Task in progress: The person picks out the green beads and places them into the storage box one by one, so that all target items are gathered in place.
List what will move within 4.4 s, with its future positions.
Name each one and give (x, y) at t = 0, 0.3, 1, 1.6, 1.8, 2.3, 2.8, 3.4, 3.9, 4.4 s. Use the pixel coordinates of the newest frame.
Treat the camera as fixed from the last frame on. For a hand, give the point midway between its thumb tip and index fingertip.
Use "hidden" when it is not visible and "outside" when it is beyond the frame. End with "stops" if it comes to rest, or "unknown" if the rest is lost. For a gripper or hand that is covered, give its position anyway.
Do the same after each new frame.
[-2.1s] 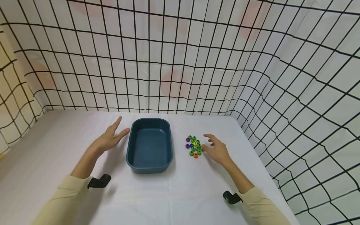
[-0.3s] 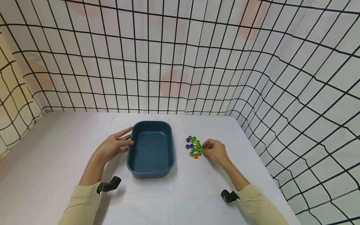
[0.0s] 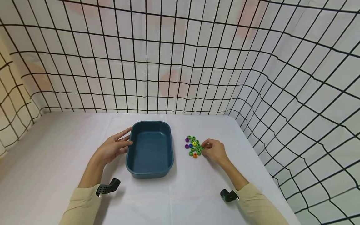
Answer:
green bead: (201, 149) (202, 149) (203, 146) (182, 133) (175, 132) (164, 133) (165, 134) (165, 135) (164, 146) (164, 146)
right hand: (205, 149) (205, 149) (205, 145) (184, 133) (177, 133) (166, 134) stops

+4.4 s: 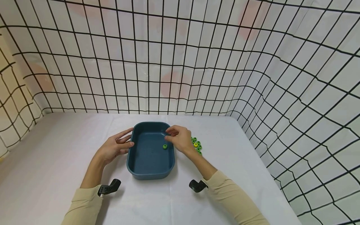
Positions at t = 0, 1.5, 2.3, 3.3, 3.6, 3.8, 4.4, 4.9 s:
green bead: (200, 153) (200, 153) (200, 153) (200, 152) (197, 147) (193, 143) (181, 141) (172, 141)
right hand: (169, 134) (200, 147) (201, 153) (202, 152) (199, 148) (196, 145) (183, 141) (173, 141)

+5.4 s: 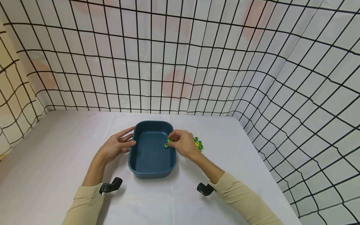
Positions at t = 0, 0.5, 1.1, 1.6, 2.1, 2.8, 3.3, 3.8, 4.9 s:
green bead: (169, 140) (169, 141) (141, 149) stops
green bead: (193, 154) (193, 154) (193, 154) (193, 154) (193, 154) (193, 153) (193, 153) (193, 153) (177, 137)
right hand: (171, 141) (171, 141) (171, 142) (175, 140) (188, 143) (195, 151) (195, 154) (195, 154) (179, 138)

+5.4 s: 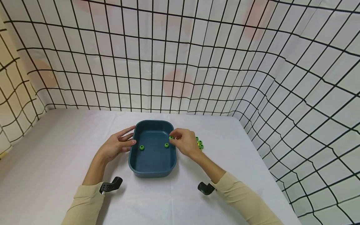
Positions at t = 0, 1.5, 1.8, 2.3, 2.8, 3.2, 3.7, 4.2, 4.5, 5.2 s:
green bead: (171, 137) (170, 140) (141, 160) stops
right hand: (173, 138) (172, 139) (172, 139) (173, 138) (184, 137) (195, 140) (201, 144) (201, 148) stops

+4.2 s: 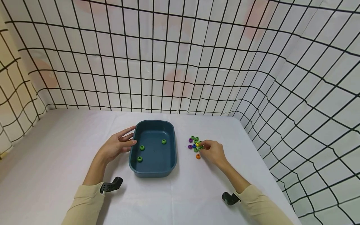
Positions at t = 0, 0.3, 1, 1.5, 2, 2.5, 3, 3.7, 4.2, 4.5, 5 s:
green bead: (200, 149) (200, 149) (200, 148) (196, 142) (185, 135) (176, 134) (171, 139) (171, 139) (145, 152) stops
right hand: (202, 148) (201, 149) (202, 150) (198, 142) (187, 135) (177, 135) (172, 139) (173, 139) (173, 140) (173, 139) (177, 134)

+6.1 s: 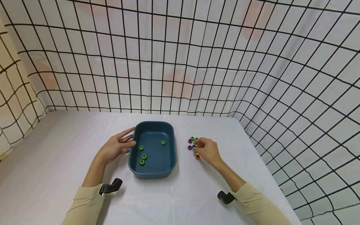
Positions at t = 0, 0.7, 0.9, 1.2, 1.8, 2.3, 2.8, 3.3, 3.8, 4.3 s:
green bead: hidden (195, 150) (195, 150) (195, 150) (194, 147) (185, 138) (176, 138) (171, 141) (171, 141) (144, 150)
right hand: (196, 147) (197, 149) (197, 150) (197, 150) (196, 146) (187, 139) (178, 137) (173, 141) stops

